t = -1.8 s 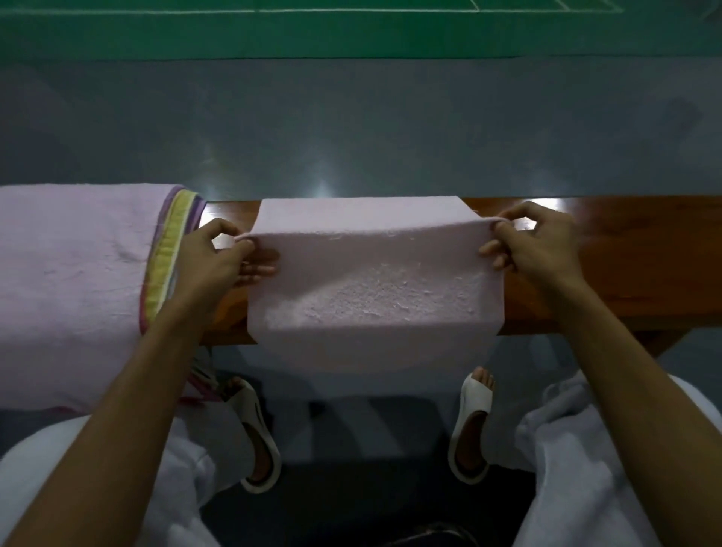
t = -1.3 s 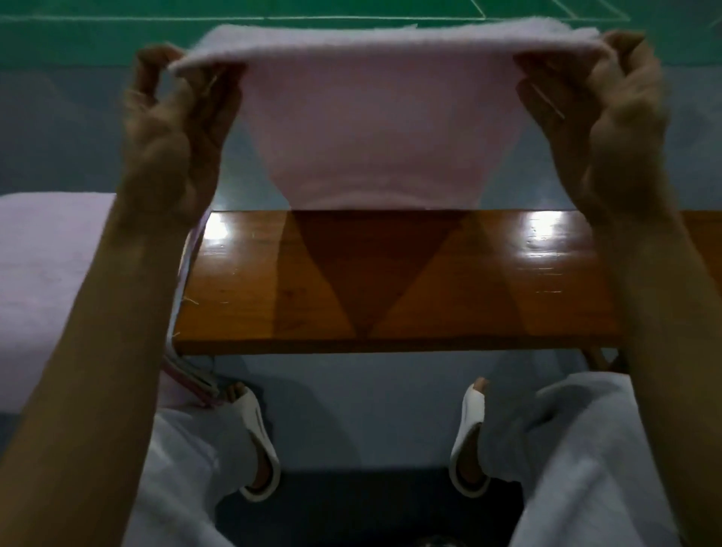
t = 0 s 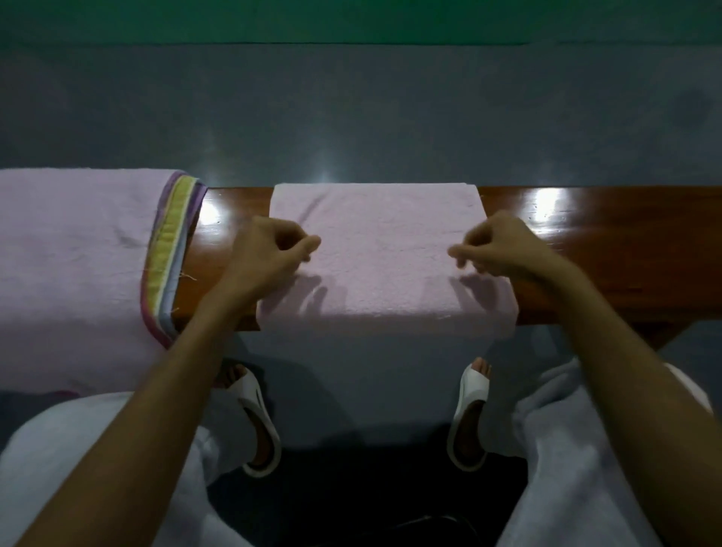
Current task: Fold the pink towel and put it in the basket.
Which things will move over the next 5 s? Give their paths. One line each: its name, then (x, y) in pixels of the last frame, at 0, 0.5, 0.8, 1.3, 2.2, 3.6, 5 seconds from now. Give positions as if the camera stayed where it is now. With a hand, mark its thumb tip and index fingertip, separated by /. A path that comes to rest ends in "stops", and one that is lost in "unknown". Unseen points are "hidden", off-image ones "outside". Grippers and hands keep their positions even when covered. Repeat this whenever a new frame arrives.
left hand: (317, 236)/(314, 244) (343, 246)/(328, 213) (316, 243)/(290, 213) (297, 241)/(285, 226) (279, 225)/(275, 229) (260, 216)/(252, 211) (280, 288)/(277, 287)
right hand: (451, 250)/(460, 262) (393, 246)/(399, 212) (445, 237)/(461, 207) (455, 238)/(469, 217) (485, 216)/(489, 223) (495, 218)/(498, 211) (496, 286)/(503, 292)

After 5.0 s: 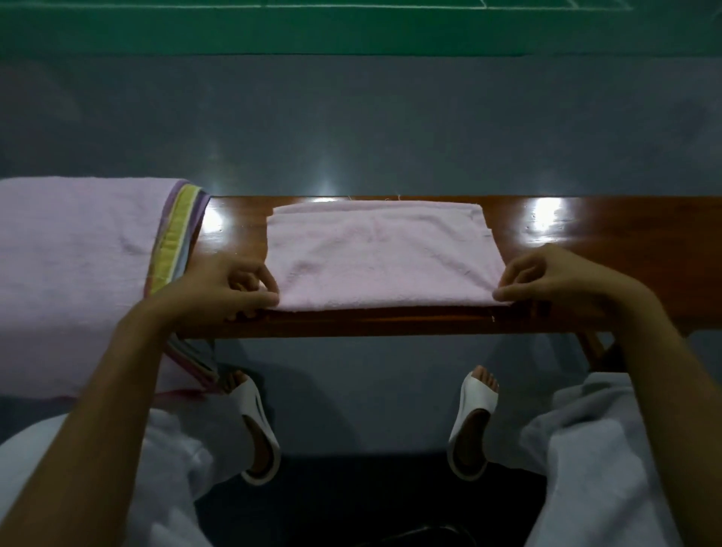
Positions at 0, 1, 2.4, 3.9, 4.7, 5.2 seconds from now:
light pink towel: (381, 256) (381, 255) (381, 250) (391, 258) (361, 268) (361, 259)
left hand: (281, 297)/(277, 295) (295, 238)/(286, 230) (375, 248)/(359, 213) (374, 274)/(353, 236) (324, 218)/(338, 232) (318, 256)/(314, 239)
right hand: (494, 295)/(502, 301) (453, 232)/(475, 239) (388, 250)/(395, 213) (479, 233)/(494, 236) (341, 243)/(354, 185) (398, 248)/(407, 199)

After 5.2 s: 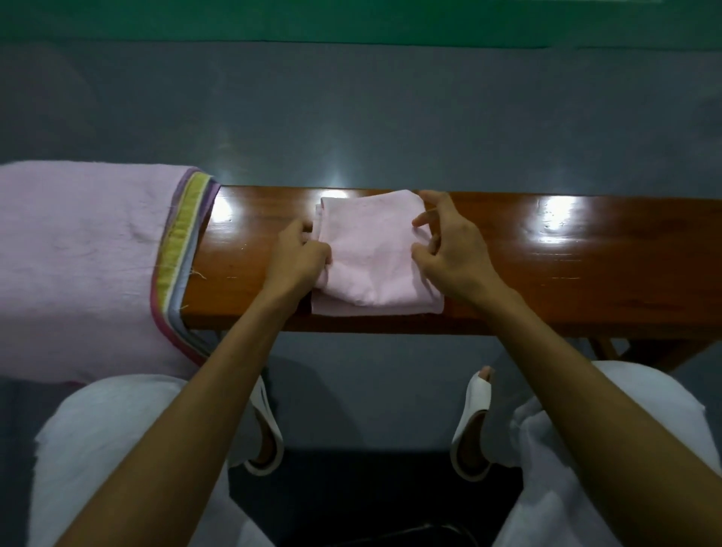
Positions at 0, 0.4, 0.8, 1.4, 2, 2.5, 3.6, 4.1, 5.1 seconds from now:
left hand: (328, 250)/(325, 232) (375, 236)/(364, 197) (379, 252)/(338, 209) (356, 246)/(327, 204) (353, 314)/(333, 260) (323, 303)/(326, 275) (315, 233)/(315, 255) (370, 264)/(367, 230) (324, 245)/(322, 222)
right hand: (411, 244)/(422, 193) (383, 243)/(393, 201) (378, 256)/(403, 208) (403, 242)/(412, 204) (403, 315)/(415, 253) (418, 320)/(424, 259) (424, 222)/(423, 244) (393, 243)/(399, 229) (405, 246)/(402, 219)

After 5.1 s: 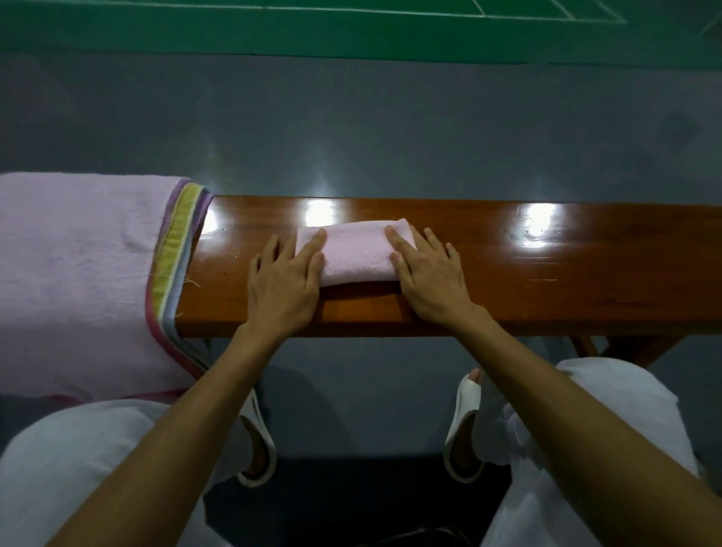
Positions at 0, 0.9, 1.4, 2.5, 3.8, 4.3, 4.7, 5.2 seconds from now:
light pink towel: (357, 252) (366, 247) (430, 245) outside hidden hidden (609, 546) outside
left hand: (318, 252)/(315, 230) (336, 246)/(332, 231) (378, 238)/(382, 220) (694, 380)/(702, 349) unknown
right hand: (395, 252)/(392, 227) (387, 252)/(395, 227) (453, 247)/(457, 219) outside unknown

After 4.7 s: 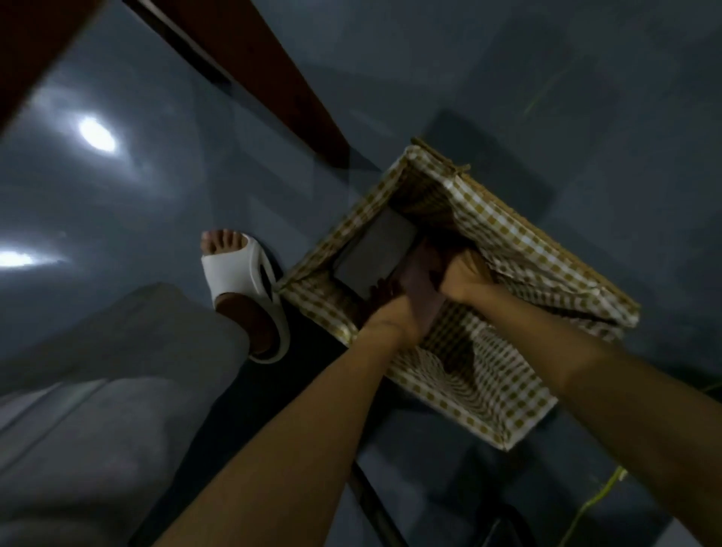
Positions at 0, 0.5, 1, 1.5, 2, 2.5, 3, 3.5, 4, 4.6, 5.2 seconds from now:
light pink towel: (421, 282) (416, 309) (416, 309) hidden hidden hidden hidden hidden hidden hidden hidden
right hand: (437, 271)/(443, 252) (390, 246)/(393, 204) unknown

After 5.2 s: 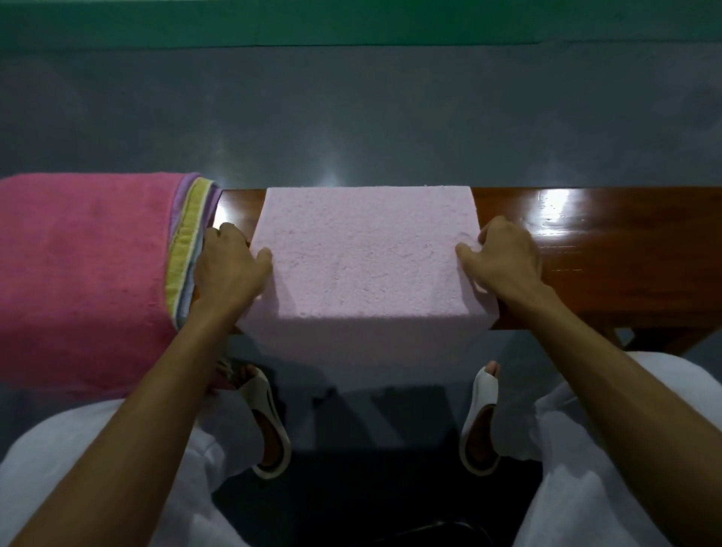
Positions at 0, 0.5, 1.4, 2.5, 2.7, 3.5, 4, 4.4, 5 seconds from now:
light pink towel: (370, 268) (385, 266) (382, 265) (410, 101) (396, 190) (394, 259) stops
left hand: (263, 245)/(243, 243) (282, 240)/(268, 227) (265, 245)/(260, 230) (253, 107)/(251, 99) (275, 199)/(279, 191) (313, 292)/(312, 295) (363, 254)/(338, 216) (337, 253)/(294, 215) (302, 254)/(270, 237)
right hand: (460, 240)/(481, 241) (484, 226)/(500, 207) (499, 227)/(503, 215) (591, 95)/(587, 89) (543, 185)/(545, 179) (488, 284)/(496, 292) (411, 256)/(422, 218) (454, 246)/(474, 212) (496, 232)/(510, 227)

